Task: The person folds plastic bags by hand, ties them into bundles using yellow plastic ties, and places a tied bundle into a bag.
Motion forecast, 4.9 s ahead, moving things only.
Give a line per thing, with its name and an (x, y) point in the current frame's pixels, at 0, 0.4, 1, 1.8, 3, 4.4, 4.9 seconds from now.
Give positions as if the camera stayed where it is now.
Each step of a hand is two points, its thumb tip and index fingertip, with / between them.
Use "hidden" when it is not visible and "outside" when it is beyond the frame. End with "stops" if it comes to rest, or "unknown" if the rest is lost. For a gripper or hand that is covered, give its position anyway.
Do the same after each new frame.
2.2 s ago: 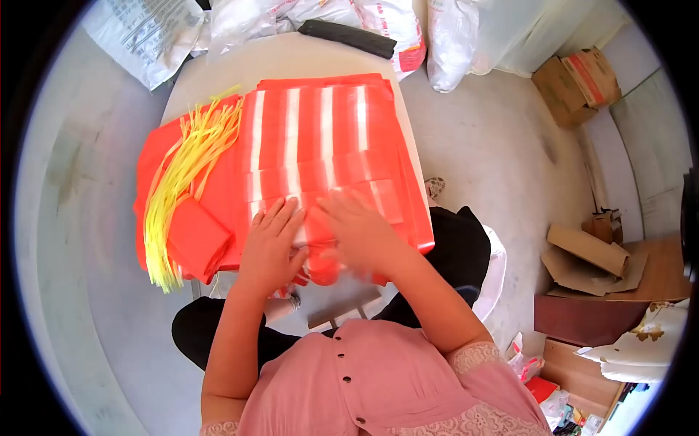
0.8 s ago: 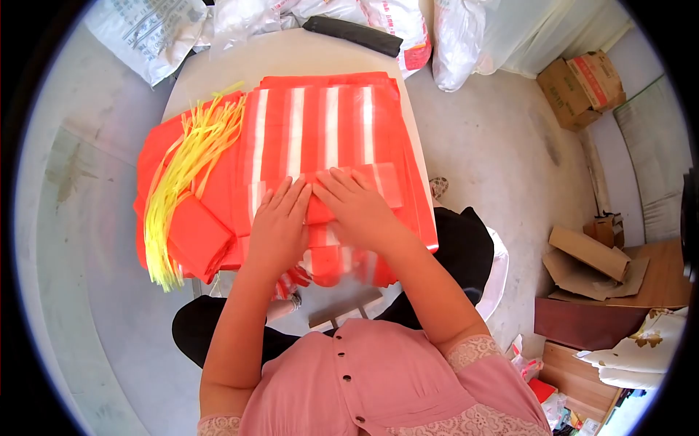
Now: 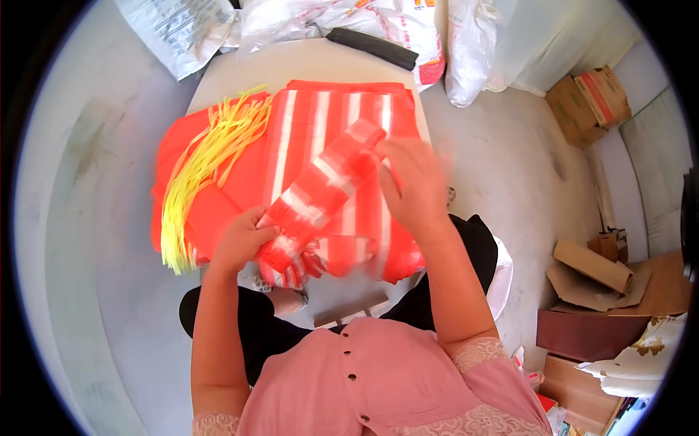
folded red-and-white striped plastic bag bundle: (322, 191) (303, 208) (307, 189) (308, 189) (291, 193) (301, 196) (308, 199)
left hand: (277, 229)/(278, 217) (273, 237)/(267, 209) (288, 219)/(289, 182) (284, 226)/(294, 196) (296, 256)/(300, 222) (197, 234)/(184, 227) (167, 227)/(191, 221)
right hand: (382, 168)/(380, 149) (319, 239)/(310, 221) (297, 234)/(300, 227) (307, 205)/(297, 171) (296, 194)/(314, 148) (295, 191)/(326, 144) (303, 185)/(337, 153)

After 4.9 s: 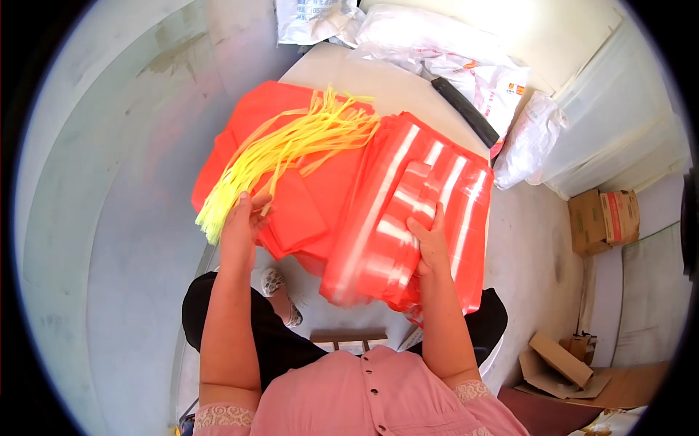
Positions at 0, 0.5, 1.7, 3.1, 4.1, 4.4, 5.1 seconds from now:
folded red-and-white striped plastic bag bundle: (398, 231) (390, 237) (397, 231) (388, 237) (378, 225) stops
yellow plastic tie: (269, 194) (381, 193) (399, 224) (387, 215) (387, 212) (404, 225) (408, 229)
left hand: (242, 192)/(268, 198) (362, 219)/(378, 236) (376, 240)/(381, 204) (373, 196)/(370, 181) (359, 210)/(364, 205) (353, 213)/(358, 204) (366, 226)/(377, 217)
right hand: (408, 219)/(435, 201) (405, 221)/(422, 207) (444, 261)/(445, 256) (408, 225)/(405, 205) (417, 207)/(418, 189) (425, 231)/(424, 216) (442, 250)/(446, 250)

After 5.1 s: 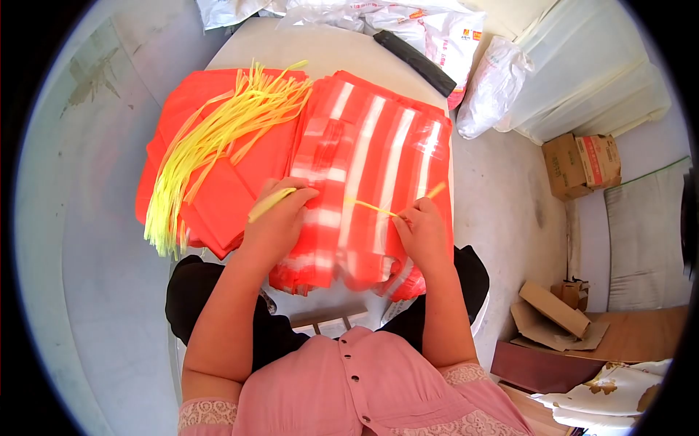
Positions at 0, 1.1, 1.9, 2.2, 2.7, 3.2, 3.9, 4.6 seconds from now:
yellow plastic tie: (349, 202) (314, 204) (323, 184) (327, 195) (321, 188) (327, 196) (321, 200) (322, 193)
left hand: (297, 208)/(309, 195) (316, 220)/(324, 211) (314, 190)/(312, 187) (317, 195)/(316, 190) (308, 186)/(308, 182) (307, 192)/(291, 196) (306, 196)/(296, 199) (310, 195)/(319, 180)
right hand: (395, 218)/(401, 218) (325, 200)/(313, 183) (329, 201)/(323, 184) (338, 197)/(329, 188) (332, 191)/(331, 182) (352, 197)/(348, 186) (328, 201)/(331, 212) (322, 200)/(325, 197)

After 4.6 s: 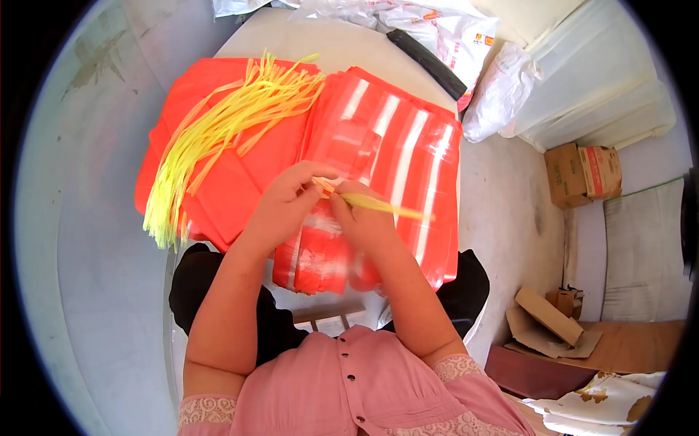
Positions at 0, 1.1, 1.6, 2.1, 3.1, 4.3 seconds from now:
folded red-and-white striped plastic bag bundle: (330, 209) (334, 211) (335, 213) (334, 212) (378, 230) (398, 229)
yellow plastic tie: (334, 192) (337, 192) (339, 194) (338, 201) (378, 228) (402, 227)
left hand: (323, 193)/(332, 178) (331, 197)/(327, 197) (327, 197)/(325, 194) (312, 183)/(308, 177) (371, 226)/(372, 211) (368, 250)/(379, 229)
right hand: (334, 199)/(337, 195) (341, 197)/(336, 182) (339, 202)/(345, 185) (357, 221)/(363, 196) (403, 229)/(429, 198) (432, 171)/(437, 163)

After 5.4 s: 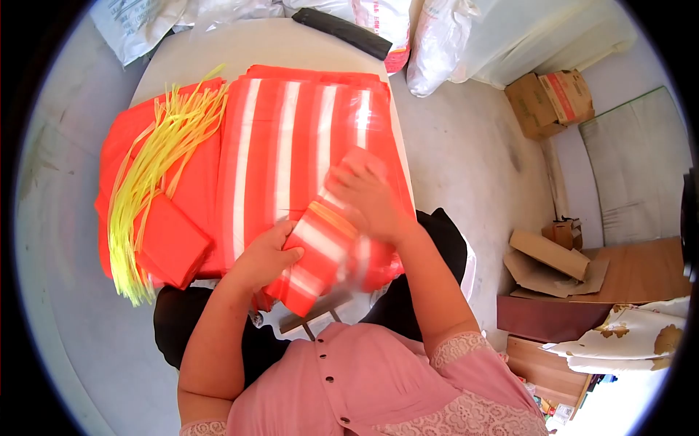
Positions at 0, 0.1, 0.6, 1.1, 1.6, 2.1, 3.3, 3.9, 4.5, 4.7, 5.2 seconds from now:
folded red-and-white striped plastic bag bundle: (330, 226) (330, 224) (336, 230) (353, 253) (362, 278) (365, 283) (459, 281) (422, 287) stops
yellow plastic tie: (333, 219) (333, 219) (340, 222) (355, 246) (364, 276) (369, 283) (459, 284) (423, 288) stops
left hand: (302, 252)/(307, 231) (301, 250)/(306, 229) (311, 259)/(311, 222) (349, 296)/(330, 242) (365, 314)/(341, 270) (369, 317)/(344, 280) (406, 321)/(402, 302) (408, 310)/(401, 294) (402, 305)/(398, 292) stops
right hand: (346, 208)/(333, 181) (357, 184)/(352, 158) (360, 249)/(365, 215) (366, 273)/(373, 241) (383, 291)/(384, 265) (387, 300)/(389, 272) (459, 294)/(467, 278) (420, 304)/(428, 291) (423, 305)/(433, 296) (420, 308)/(426, 295) (414, 313)/(410, 312)

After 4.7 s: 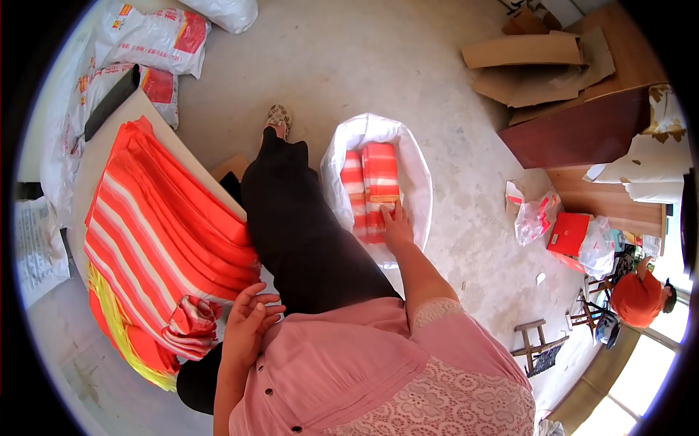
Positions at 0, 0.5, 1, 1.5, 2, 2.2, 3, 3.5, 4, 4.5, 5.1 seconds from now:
right hand: (387, 225)/(384, 206) (384, 234)/(383, 234) (380, 242)/(379, 241) (386, 242)/(388, 237) (382, 203)/(387, 178) (377, 206)/(375, 181) (378, 214)/(384, 186) (242, 162)/(237, 121) (150, 276)/(129, 257) (137, 250)/(120, 233) (163, 298)/(153, 295)

